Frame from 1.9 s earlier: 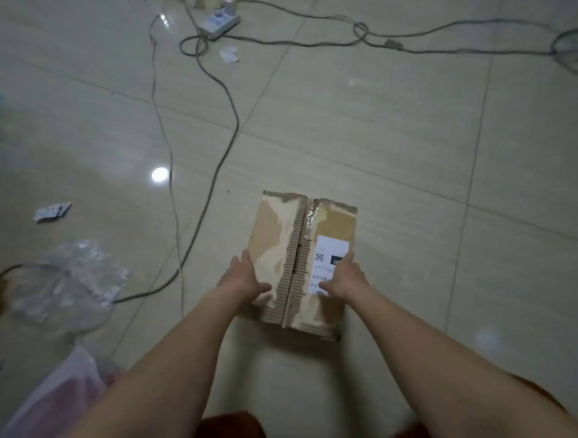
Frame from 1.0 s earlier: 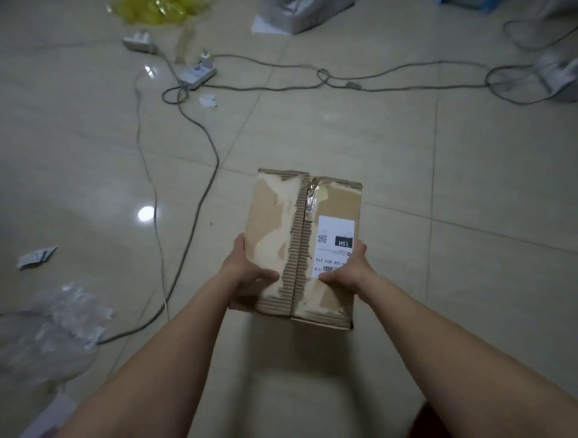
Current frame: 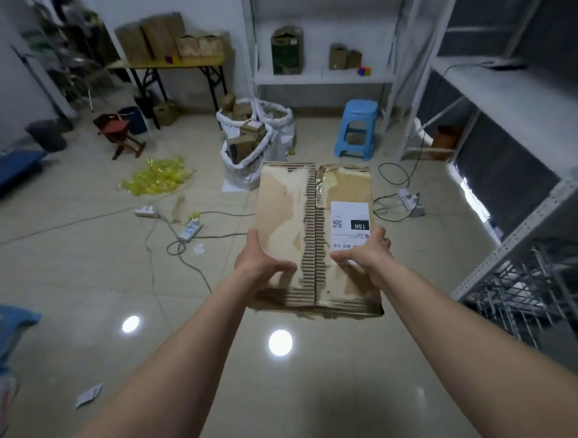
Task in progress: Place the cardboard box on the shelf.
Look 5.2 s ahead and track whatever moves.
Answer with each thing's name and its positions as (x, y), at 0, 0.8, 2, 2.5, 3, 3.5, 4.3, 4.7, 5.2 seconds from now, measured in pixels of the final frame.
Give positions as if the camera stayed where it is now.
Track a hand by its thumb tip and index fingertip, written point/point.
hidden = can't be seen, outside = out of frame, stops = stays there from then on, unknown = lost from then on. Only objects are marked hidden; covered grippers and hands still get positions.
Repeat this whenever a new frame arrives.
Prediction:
worn cardboard box with white shipping label: (314, 239) (351, 187) (346, 77) (337, 49) (338, 41) (328, 40) (318, 39) (322, 37) (318, 54)
left hand: (297, 265)/(265, 235) (343, 183)/(312, 162) (332, 43)/(328, 42) (322, 21)/(321, 17) (329, 13)/(325, 13) (319, 17)/(316, 15) (310, 16)/(308, 17) (315, 17)/(313, 19) (311, 45)/(308, 41)
right hand: (334, 255)/(366, 231) (374, 179)/(395, 163) (369, 47)/(366, 48) (353, 24)/(353, 23) (351, 15)/(351, 17) (338, 20)/(340, 18) (326, 20)/(328, 21) (330, 21)/(331, 18) (326, 45)/(326, 41)

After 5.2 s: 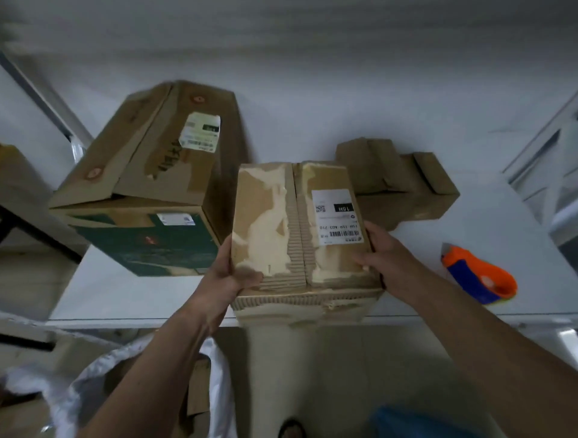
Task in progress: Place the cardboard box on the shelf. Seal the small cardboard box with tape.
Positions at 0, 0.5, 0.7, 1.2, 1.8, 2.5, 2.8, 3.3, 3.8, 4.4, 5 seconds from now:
worn cardboard box with white shipping label: (303, 242) (291, 232) (291, 225) (276, 229) stops
orange and blue tape dispenser: (479, 275) (479, 275) (479, 275) (479, 275) (479, 275) (479, 275) (474, 277) (474, 258) (493, 223) (462, 182) (490, 224)
small brown cardboard box: (428, 186) (428, 186) (428, 186) (428, 186) (428, 186) (428, 186) (428, 186) (428, 186) (421, 184) (422, 185) (453, 237)
left hand: (264, 283)/(247, 233) (262, 259)/(244, 225) (276, 240)/(272, 207) (339, 248)/(341, 242) (366, 237)/(372, 228) (417, 259)/(413, 243) (421, 259)/(412, 234) (440, 226)/(438, 197) (428, 209)/(422, 183) (428, 205)/(421, 190) (473, 275)/(462, 246)
right hand: (350, 263)/(346, 226) (325, 249)/(325, 219) (327, 239)/(333, 214) (334, 247)/(331, 228) (393, 234)/(388, 225) (476, 260)/(469, 242) (465, 269)/(470, 252) (485, 261)/(489, 260) (505, 228)/(512, 235) (470, 183)/(461, 185) (509, 224)/(501, 229)

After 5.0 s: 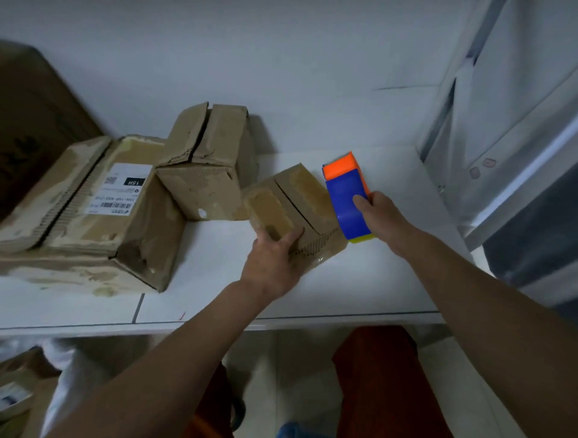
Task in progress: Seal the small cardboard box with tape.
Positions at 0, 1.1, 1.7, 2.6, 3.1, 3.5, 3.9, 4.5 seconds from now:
orange and blue tape dispenser: (350, 199) (334, 214) (316, 243) (284, 239) (272, 234) (290, 239) (287, 237) (285, 240)
small brown cardboard box: (295, 217) (291, 260) (284, 271) stops
left hand: (305, 265)/(299, 226) (277, 296)/(259, 228) (249, 230)/(270, 227) (230, 220)/(235, 222) (224, 225)/(217, 223) (209, 230)/(204, 236) (214, 242)/(214, 247) (222, 246)/(232, 261)
right hand: (356, 195)/(355, 203) (339, 217)/(337, 220) (325, 240)/(328, 249) (285, 234)/(283, 243) (262, 220)/(275, 240) (263, 229)/(292, 240) (259, 226)/(290, 232) (257, 226)/(288, 232)

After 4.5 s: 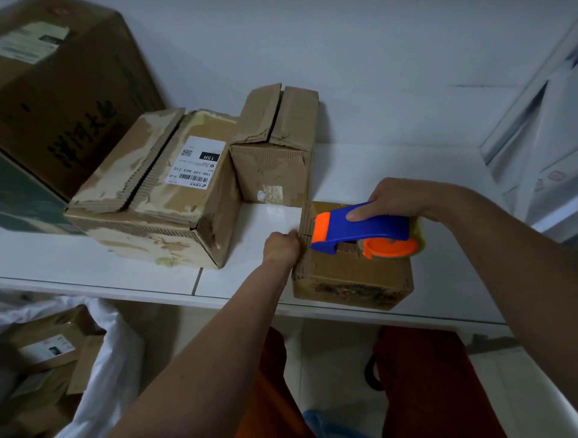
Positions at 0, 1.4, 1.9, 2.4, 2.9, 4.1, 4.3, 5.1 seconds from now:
orange and blue tape dispenser: (366, 231) (392, 234) (397, 238) (399, 236) (402, 236) (424, 239) (429, 240) (448, 239)
left hand: (289, 230)/(296, 246) (300, 220)/(290, 212) (352, 276)/(327, 228) (356, 283)/(321, 223) (353, 280)/(321, 223) (383, 288)/(354, 223) (383, 288)/(353, 224) (388, 292)/(352, 213)
right hand: (344, 214)/(375, 224) (374, 220)/(411, 219) (371, 221)/(409, 226) (375, 223)/(411, 224) (380, 222)/(414, 225) (400, 227)/(439, 227) (407, 229)/(444, 230) (429, 226)/(457, 231)

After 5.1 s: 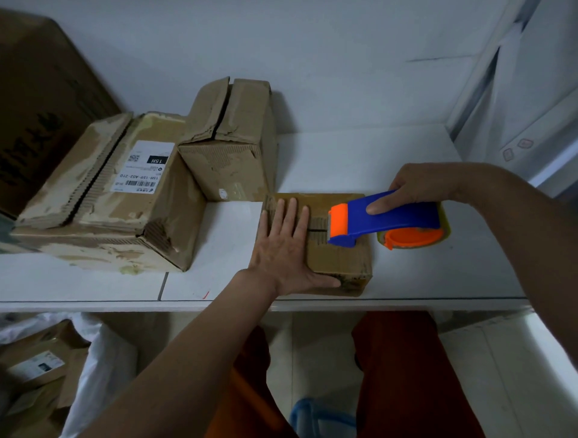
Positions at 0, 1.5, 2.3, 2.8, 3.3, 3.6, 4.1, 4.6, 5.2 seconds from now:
orange and blue tape dispenser: (388, 220) (418, 223) (452, 223) (446, 218) (444, 222) (445, 219) (455, 205) (447, 215) (446, 217)
small brown cardboard box: (315, 244) (310, 239) (306, 237) (307, 233) stops
left hand: (340, 279)/(303, 202) (383, 263)/(344, 198) (372, 258)/(337, 198) (383, 265)/(359, 193) (380, 259)/(356, 192) (380, 260)/(355, 192) (381, 260)/(354, 187) (380, 258)/(355, 191) (376, 257)/(368, 198)
right hand: (366, 210)/(399, 212) (390, 211)/(427, 223) (446, 215)/(460, 222) (428, 210)/(453, 221) (419, 218)/(452, 223) (415, 214)/(450, 219) (434, 194)/(459, 207) (424, 208)/(450, 217) (419, 213)/(450, 216)

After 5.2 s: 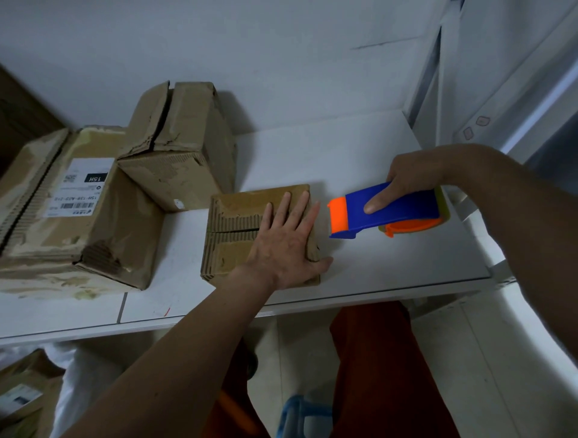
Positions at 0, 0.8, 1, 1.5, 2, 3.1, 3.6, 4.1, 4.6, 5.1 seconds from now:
orange and blue tape dispenser: (388, 210) (392, 230) (380, 207) (356, 226) (355, 231) stops
small brown cardboard box: (261, 236) (260, 237) (259, 237) (261, 238) (255, 242) (253, 245) stops
left hand: (330, 255)/(316, 196) (331, 256)/(310, 195) (330, 255)/(309, 194) (333, 255)/(309, 194) (312, 253)/(292, 203) (247, 271)/(213, 229) (251, 271)/(210, 229) (261, 270)/(226, 228) (261, 269)/(227, 222) (268, 270)/(211, 222)
right hand: (361, 209)/(395, 208) (361, 232)/(376, 204) (351, 201)/(385, 193) (365, 206)/(367, 206) (303, 237)/(306, 205) (240, 274)/(231, 229) (288, 254)/(275, 227) (276, 253)/(274, 226) (235, 248)/(237, 218) (268, 240)/(281, 207)

